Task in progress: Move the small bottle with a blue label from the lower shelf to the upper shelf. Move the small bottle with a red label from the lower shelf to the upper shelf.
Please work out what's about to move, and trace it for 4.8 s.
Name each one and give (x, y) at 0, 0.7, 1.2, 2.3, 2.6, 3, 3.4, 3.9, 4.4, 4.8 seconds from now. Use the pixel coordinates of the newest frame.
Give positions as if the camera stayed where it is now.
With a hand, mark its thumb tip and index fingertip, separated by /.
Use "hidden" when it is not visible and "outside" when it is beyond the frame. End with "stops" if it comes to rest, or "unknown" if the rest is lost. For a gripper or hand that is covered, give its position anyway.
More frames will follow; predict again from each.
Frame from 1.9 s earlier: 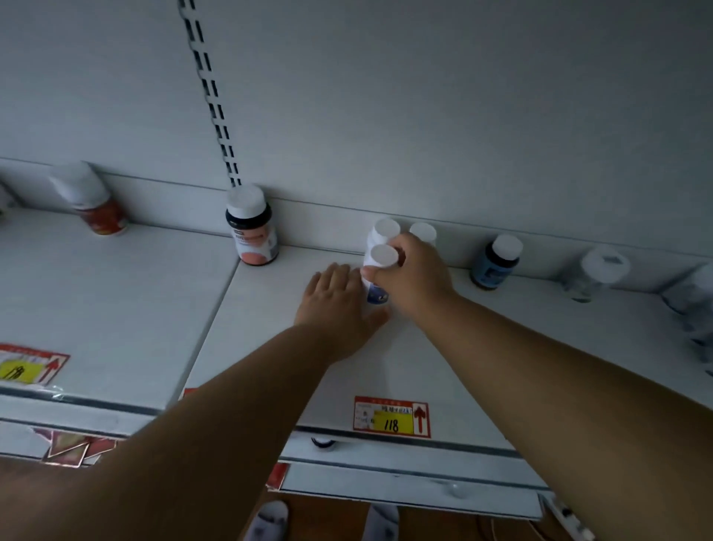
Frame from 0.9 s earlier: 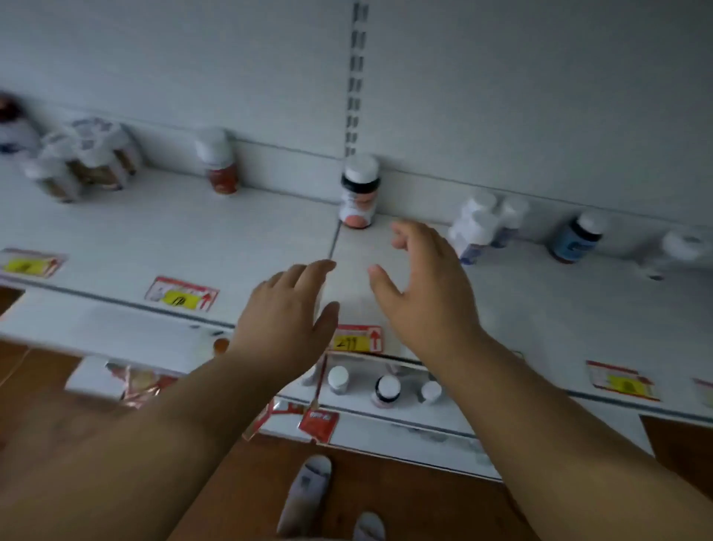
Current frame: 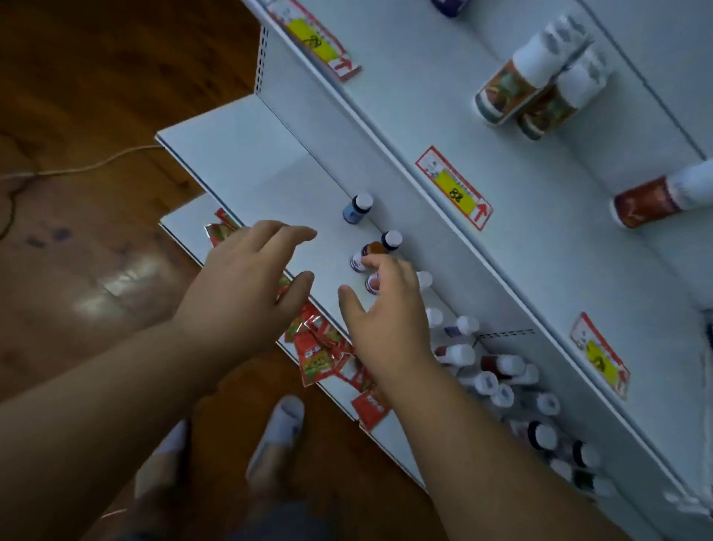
dark bottle with light blue label and white cap: (356, 209) (346, 214) (290, 243) hidden outside outside outside outside outside outside
left hand: (309, 270)/(306, 232) (305, 257)/(302, 232) (279, 249)/(266, 228) unknown
right hand: (343, 282)/(360, 254) (347, 208)/(357, 193) (288, 228)/(303, 225) unknown

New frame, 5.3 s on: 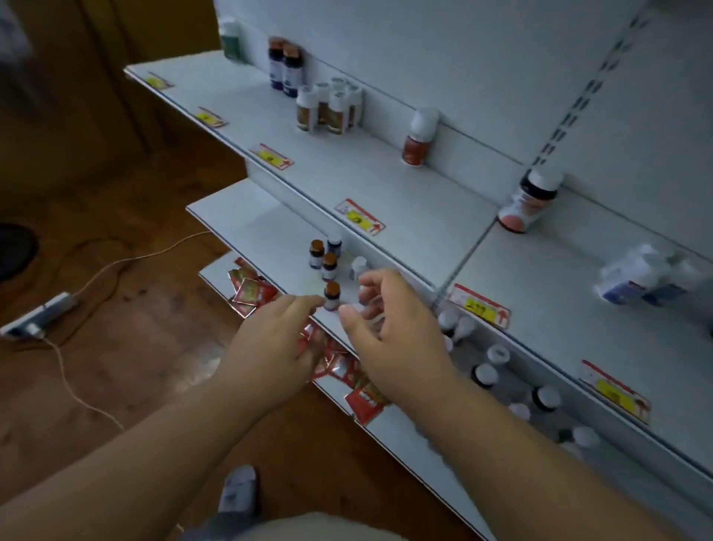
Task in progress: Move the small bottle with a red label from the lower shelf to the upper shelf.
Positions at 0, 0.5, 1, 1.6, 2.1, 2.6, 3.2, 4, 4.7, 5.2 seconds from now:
purple-label bottle with gold cap: (316, 253) (316, 253) (312, 250) (302, 261) (192, 192) (187, 99) (245, 66) (269, 65) stops
left hand: (312, 331)/(315, 296) (231, 267)/(234, 251) (268, 260)/(269, 244) (267, 253)/(266, 242) (147, 137)/(184, 178) (127, 51)/(178, 104) (211, 58)/(230, 58) (258, 93)/(270, 78) (179, 112)/(203, 89) (233, 241)/(257, 231)
right hand: (333, 303)/(346, 276) (261, 235)/(271, 222) (296, 249)/(307, 238) (293, 255)/(303, 246) (177, 170)/(187, 153) (160, 49)/(184, 67) (230, 37)/(247, 42) (258, 60)/(275, 57) (196, 88)/(224, 73) (246, 238)/(266, 236)

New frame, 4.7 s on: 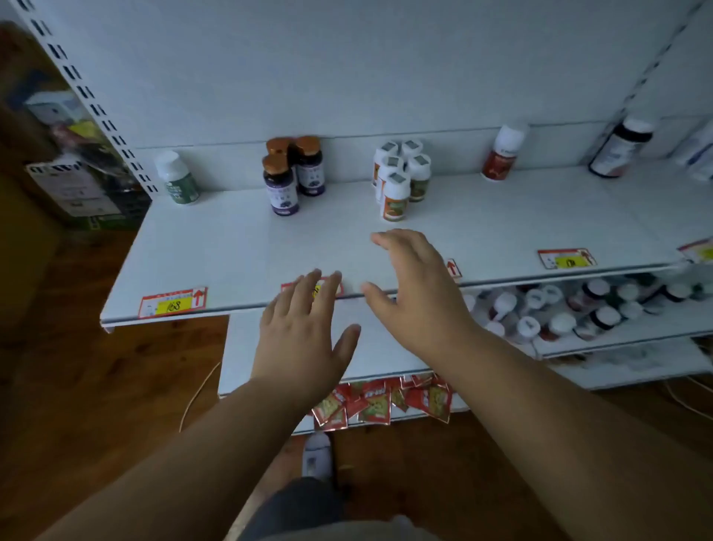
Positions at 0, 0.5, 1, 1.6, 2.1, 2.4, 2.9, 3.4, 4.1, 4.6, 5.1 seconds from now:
purple-label bottle with gold cap: (421, 317) (421, 317) (421, 317) (437, 358) (487, 372) (384, 281) (318, 198) (316, 183) (313, 188) (313, 188) hidden
left hand: (355, 321)/(335, 271) (419, 384)/(418, 352) (393, 352)/(392, 330) (412, 358)/(412, 352) (439, 397)/(443, 366) (341, 304)/(364, 290) (279, 222)/(268, 195) (281, 207)/(275, 156) (326, 279)/(327, 235) (439, 400)/(436, 360) (389, 345)/(384, 319)
right hand: (367, 279)/(375, 235) (448, 369)/(457, 349) (407, 328)/(432, 315) (447, 347)/(442, 344) (490, 351)/(483, 332) (383, 264)/(386, 251) (294, 193)/(318, 174) (305, 182)/(315, 163) (342, 224)/(356, 195) (456, 355)/(460, 338) (399, 316)/(409, 302)

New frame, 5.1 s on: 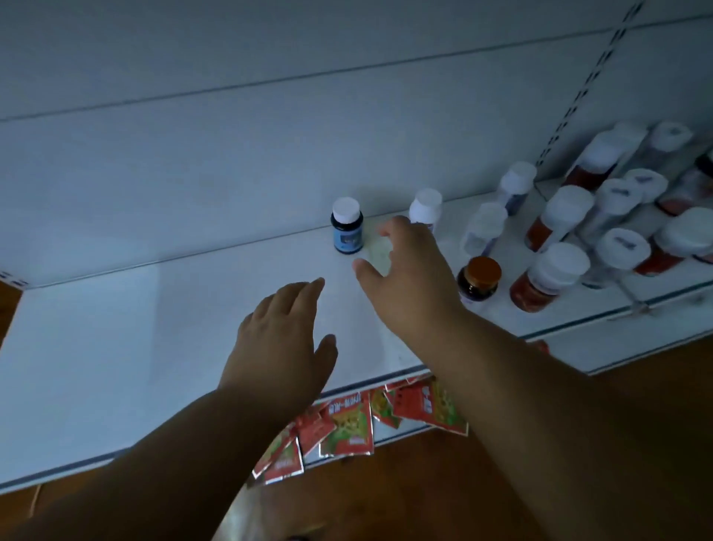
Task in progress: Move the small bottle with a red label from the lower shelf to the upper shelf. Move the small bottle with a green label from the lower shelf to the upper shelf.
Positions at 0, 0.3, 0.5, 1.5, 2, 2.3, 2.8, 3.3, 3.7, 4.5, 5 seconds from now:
dark bottle with light blue label and white cap: (346, 225) (340, 220) (340, 250) hidden hidden hidden hidden outside outside outside outside
left hand: (335, 328)/(317, 268) (323, 311)/(309, 261) (314, 296)/(295, 251) unknown
right hand: (351, 258)/(373, 225) (327, 238)/(338, 192) (327, 245)/(344, 211) unknown

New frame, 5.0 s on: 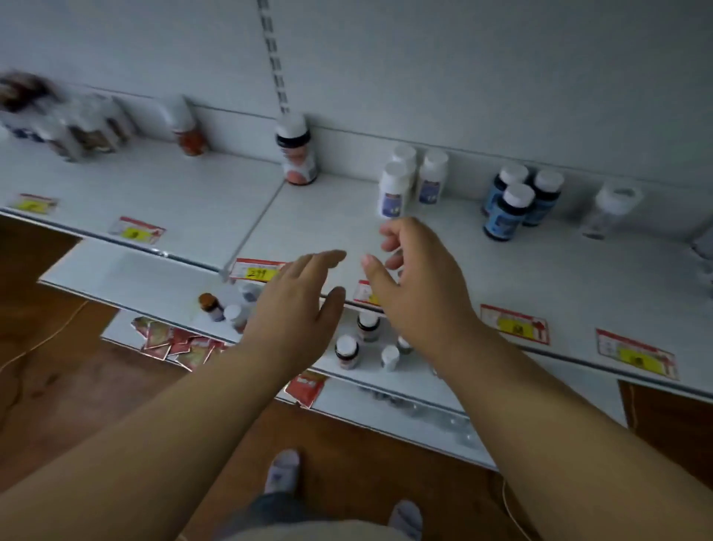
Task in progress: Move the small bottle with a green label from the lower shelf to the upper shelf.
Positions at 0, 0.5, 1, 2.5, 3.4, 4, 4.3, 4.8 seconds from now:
purple-label bottle with gold cap: (211, 306) (211, 306) (211, 306) outside outside outside stops
left hand: (330, 287)/(332, 253) (36, 346)/(50, 314) (105, 322)/(101, 299) outside outside outside outside outside
right hand: (353, 255)/(366, 226) (38, 318)/(41, 291) (134, 307)/(140, 292) outside outside outside outside outside

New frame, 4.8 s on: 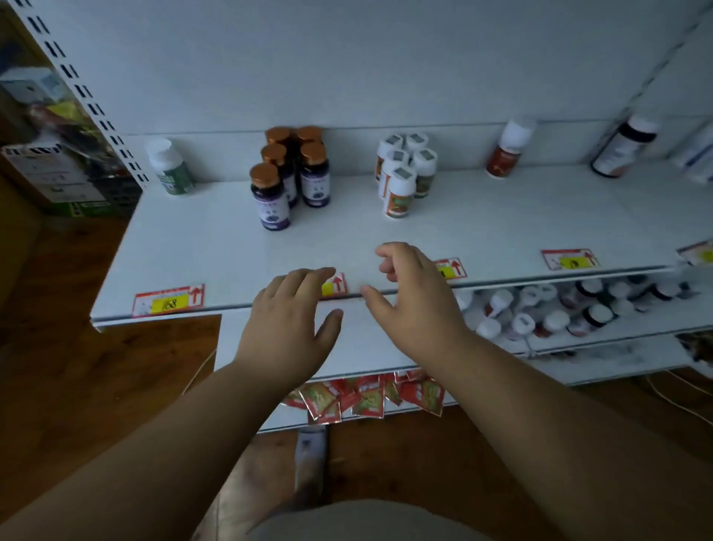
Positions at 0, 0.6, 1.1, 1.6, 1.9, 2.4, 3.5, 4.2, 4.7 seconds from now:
white bottle with blue label: (431, 292) (431, 292) (431, 292) (426, 295) (431, 324) outside outside outside outside
left hand: (343, 315)/(335, 279) (431, 364)/(429, 325) (419, 339)/(416, 317) (413, 334)/(409, 316) (421, 325)/(416, 316) outside/(711, 393) outside outside outside
right hand: (371, 292)/(381, 260) (454, 349)/(464, 327) (438, 315)/(450, 300) (427, 296)/(430, 283) (441, 314)/(439, 306) outside outside outside outside

